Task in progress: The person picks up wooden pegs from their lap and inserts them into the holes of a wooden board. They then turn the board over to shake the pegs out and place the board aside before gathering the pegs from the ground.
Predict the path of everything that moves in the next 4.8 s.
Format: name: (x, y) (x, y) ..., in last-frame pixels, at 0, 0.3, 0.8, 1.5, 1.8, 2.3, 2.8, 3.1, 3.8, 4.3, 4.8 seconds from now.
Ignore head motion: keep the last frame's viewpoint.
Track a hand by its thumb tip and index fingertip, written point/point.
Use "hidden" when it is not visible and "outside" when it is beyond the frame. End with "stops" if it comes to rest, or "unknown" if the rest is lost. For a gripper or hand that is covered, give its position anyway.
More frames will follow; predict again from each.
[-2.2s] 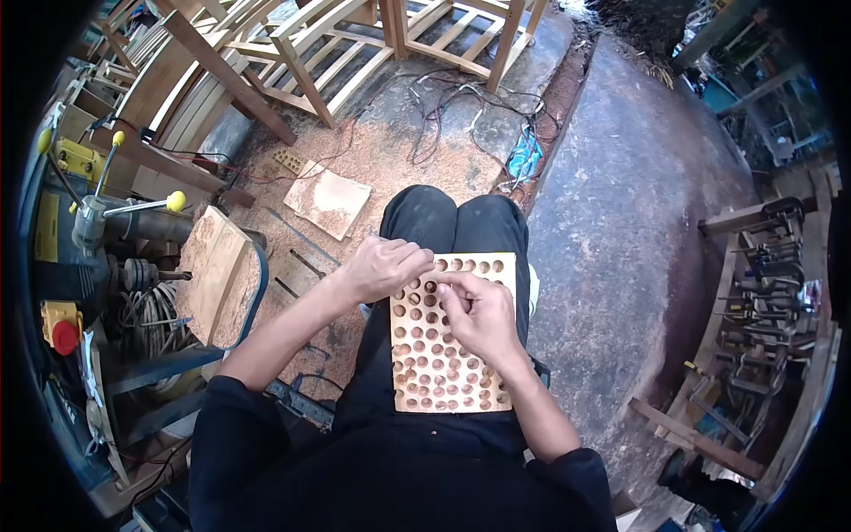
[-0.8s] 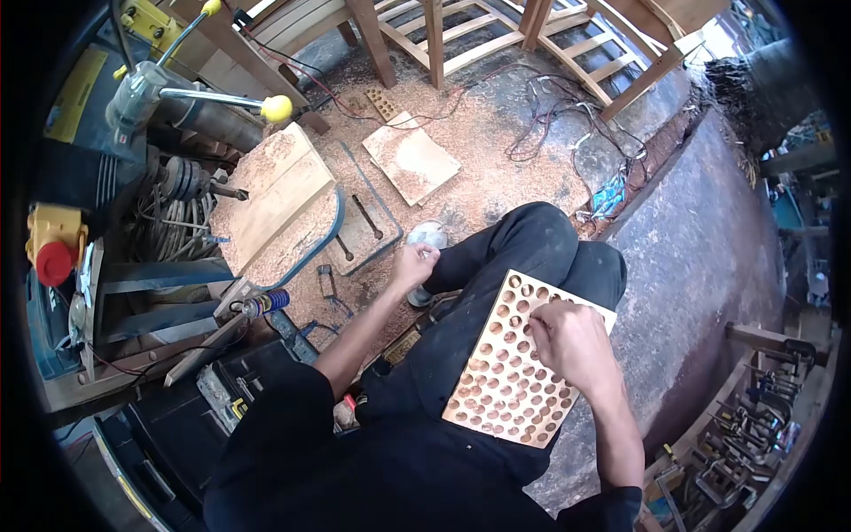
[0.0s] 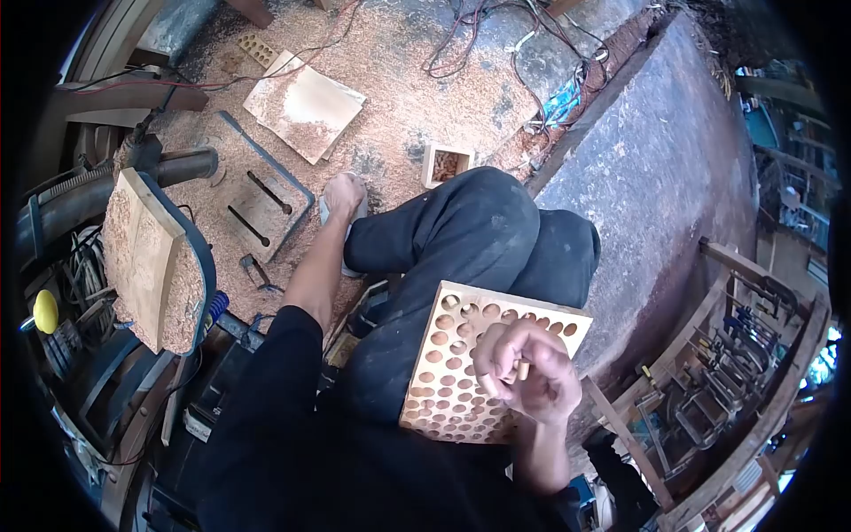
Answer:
handful of small wooden pegs: (521, 370) hidden hidden hidden hidden hidden hidden hidden (578, 455) (528, 454) hidden
left hand: (359, 182)/(355, 185) (349, 182)/(345, 182) (349, 171)/(355, 181) (416, 155)/(410, 152) (419, 150)/(421, 151) (389, 249)/(392, 279) (471, 321)/(412, 328) (472, 346)/(411, 342) (480, 350)/(416, 345) (489, 356)/(426, 357) (461, 351)/(458, 335)
right hand: (555, 334)/(501, 370) (514, 318)/(472, 365) (525, 347)/(501, 369) (544, 334)/(539, 338) (503, 311)/(506, 293) (493, 347)/(496, 318) (486, 369)/(488, 353) (487, 357)/(490, 340) (598, 446)/(576, 447) (547, 426)/(513, 451) (554, 411)/(530, 445)

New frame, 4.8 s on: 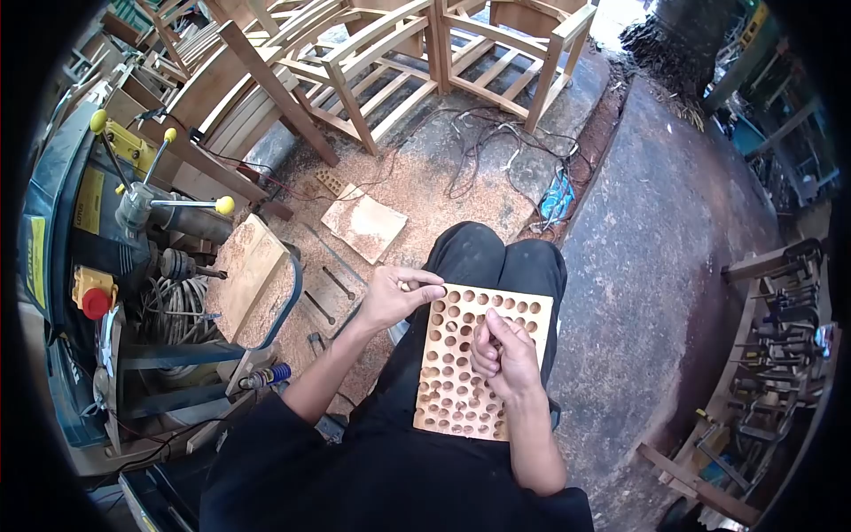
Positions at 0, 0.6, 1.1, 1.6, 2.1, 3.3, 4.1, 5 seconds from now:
handful of small wooden pegs: (404, 285) (413, 297) (390, 315) (393, 322) (399, 328) (458, 333) (457, 337) (454, 342)
left hand: (439, 292)/(438, 286) (442, 289)/(438, 283) (389, 286)/(397, 292) (388, 297)/(396, 310) (404, 308)/(400, 321) (480, 333)/(481, 329) stops
right hand: (495, 309)/(486, 343) (462, 332)/(461, 321) (459, 347)/(452, 330) (454, 340)/(452, 325) (451, 327)/(456, 321) (516, 363)/(515, 336) (524, 350)/(518, 337) (509, 348)/(516, 346)

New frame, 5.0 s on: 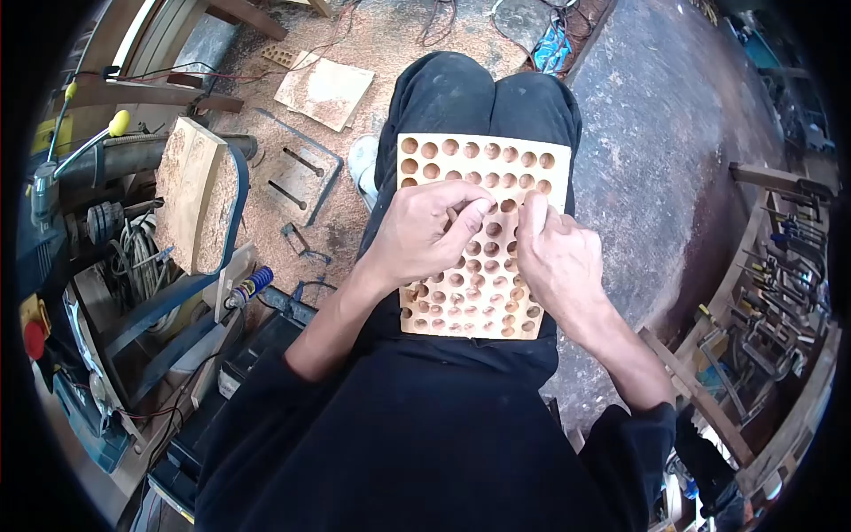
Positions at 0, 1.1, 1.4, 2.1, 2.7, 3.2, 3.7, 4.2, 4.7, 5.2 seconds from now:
wooden board with drilled holes: (480, 238) (470, 228) (498, 225) (332, 125) (304, 85) stops
handful of small wooden pegs: (448, 218) hidden hidden hidden hidden hidden (445, 127) (439, 116) hidden hidden
handful of small wooden pegs: hidden (541, 239) hidden hidden hidden (670, 270) (534, 169) (457, 114) hidden hidden
left hand: (480, 205)/(489, 200) (382, 242)/(389, 242) (421, 251)/(421, 247) (310, 161)/(317, 174) (283, 103)/(291, 105) (201, 127)/(220, 155) (444, 109)/(451, 111) (428, 98)/(447, 105) (423, 95)/(438, 101) (451, 167)/(444, 164)
right hand: (524, 223)/(535, 220) (546, 190)/(529, 235) (599, 183)/(575, 233) (682, 254)/(657, 277) (701, 287)/(674, 307) (709, 231)/(690, 269) (543, 152)/(536, 149) (462, 102)/(458, 101) (478, 105)/(469, 104) (609, 35)/(591, 35)

